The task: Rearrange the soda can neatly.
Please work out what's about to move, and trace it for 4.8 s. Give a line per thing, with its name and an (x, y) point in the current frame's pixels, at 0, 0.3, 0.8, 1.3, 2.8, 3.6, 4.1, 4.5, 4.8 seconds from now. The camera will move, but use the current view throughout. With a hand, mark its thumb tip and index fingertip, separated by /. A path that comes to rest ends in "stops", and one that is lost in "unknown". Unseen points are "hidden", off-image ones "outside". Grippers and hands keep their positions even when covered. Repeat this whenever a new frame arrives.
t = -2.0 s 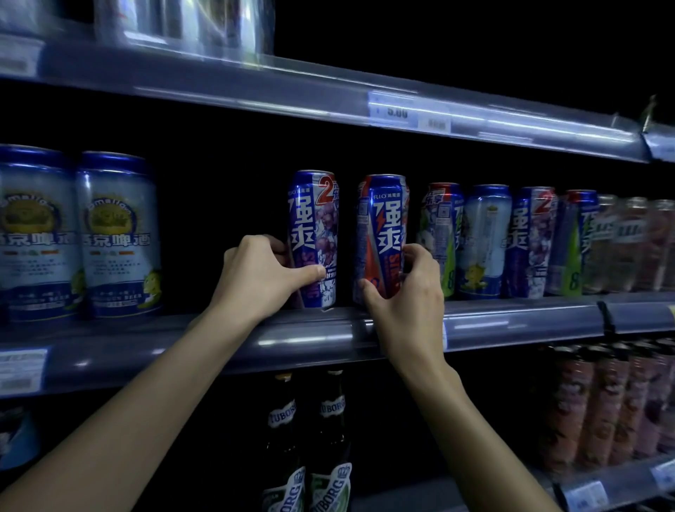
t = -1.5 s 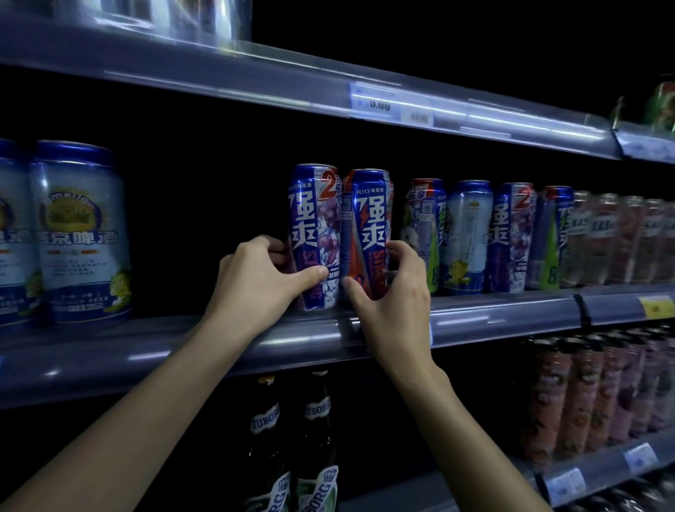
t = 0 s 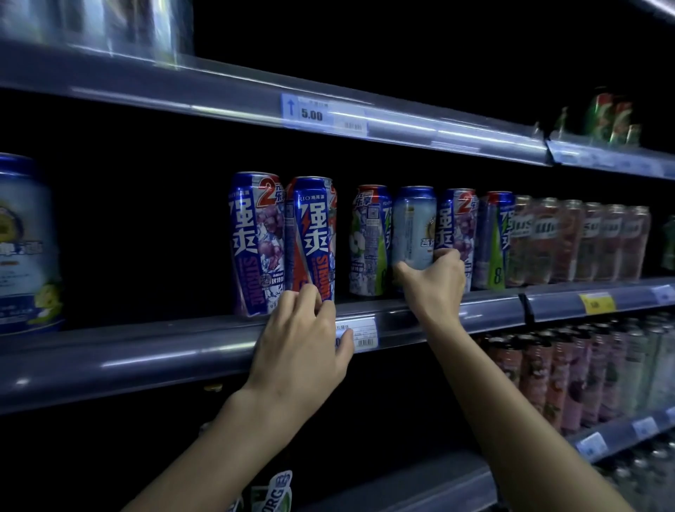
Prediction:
light blue beer can: (415, 236) (414, 237) (416, 215) (273, 205) (107, 239) (95, 242) stops
left hand: (348, 328)/(322, 330) (350, 332)/(324, 331) (354, 321)/(332, 303) (220, 326)/(211, 306) (12, 362)/(10, 328) (14, 365)/(15, 333) (8, 365)/(12, 340) (79, 345)/(79, 319) (186, 318)/(183, 294)
right hand: (398, 263)/(431, 259) (390, 260)/(424, 257) (390, 249)/(434, 229) (253, 257)/(307, 223) (71, 275)/(147, 253) (59, 283)/(139, 244) (63, 288)/(131, 246) (137, 275)/(183, 236) (245, 273)/(272, 245)

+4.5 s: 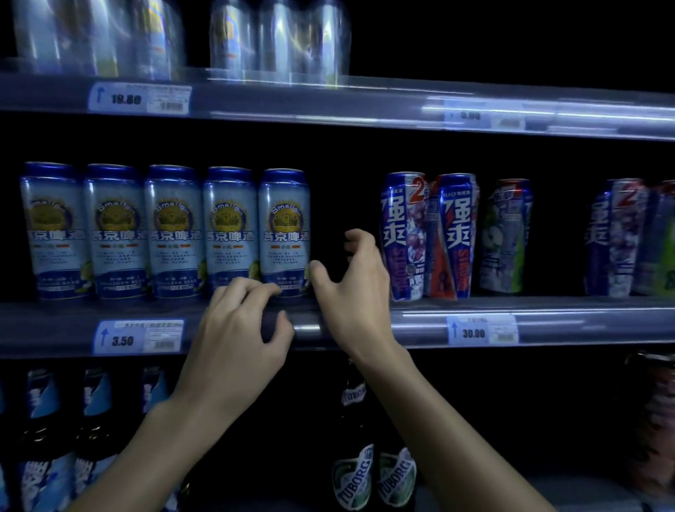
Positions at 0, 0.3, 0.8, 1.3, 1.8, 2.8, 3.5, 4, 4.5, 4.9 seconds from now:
blue and purple grape can: (405, 235) (405, 235) (405, 235) (416, 235) (419, 236) (429, 236) (461, 237) stops
blue and red can: (452, 235) (452, 235) (450, 236) (462, 236) (472, 237) (472, 237) (472, 237) (513, 235) stops
blue and green can: (505, 235) (505, 235) (505, 235) (505, 235) (508, 233) (529, 236) (557, 236) (565, 229) (565, 229) (558, 236)
left hand: (284, 310)/(278, 291) (353, 296)/(348, 277) (415, 261)/(389, 247) (431, 263)/(399, 252) (431, 265)/(404, 256) (448, 269)/(410, 255) (481, 268)/(442, 253) (475, 269)/(440, 252) (476, 274)/(443, 258) (486, 296)/(448, 280)
right hand: (316, 260)/(345, 229) (397, 262)/(419, 238) (435, 263)/(472, 241) (450, 262)/(484, 241) (503, 258)/(526, 252) (508, 261)/(531, 265) (524, 263)/(558, 271) (497, 256)/(533, 239) (531, 254)/(551, 251) (528, 272)/(557, 276)

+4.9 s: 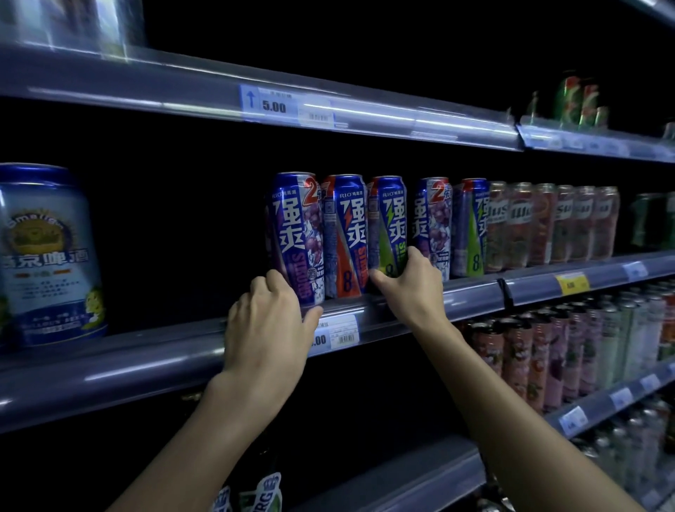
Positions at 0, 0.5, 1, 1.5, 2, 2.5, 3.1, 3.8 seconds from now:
left hand: (322, 300)/(284, 288) (319, 307)/(286, 290) (312, 304)/(285, 292) (313, 308)/(285, 292) (313, 312)/(285, 295) (327, 330)/(308, 280) (400, 330)/(374, 302) (408, 318)/(380, 296)
right hand: (369, 268)/(394, 269) (381, 257)/(404, 257) (410, 262)/(442, 257) (412, 261)/(430, 256) (414, 264)/(427, 262) (452, 252)/(462, 249) (455, 256)/(475, 250) (444, 257)/(464, 245)

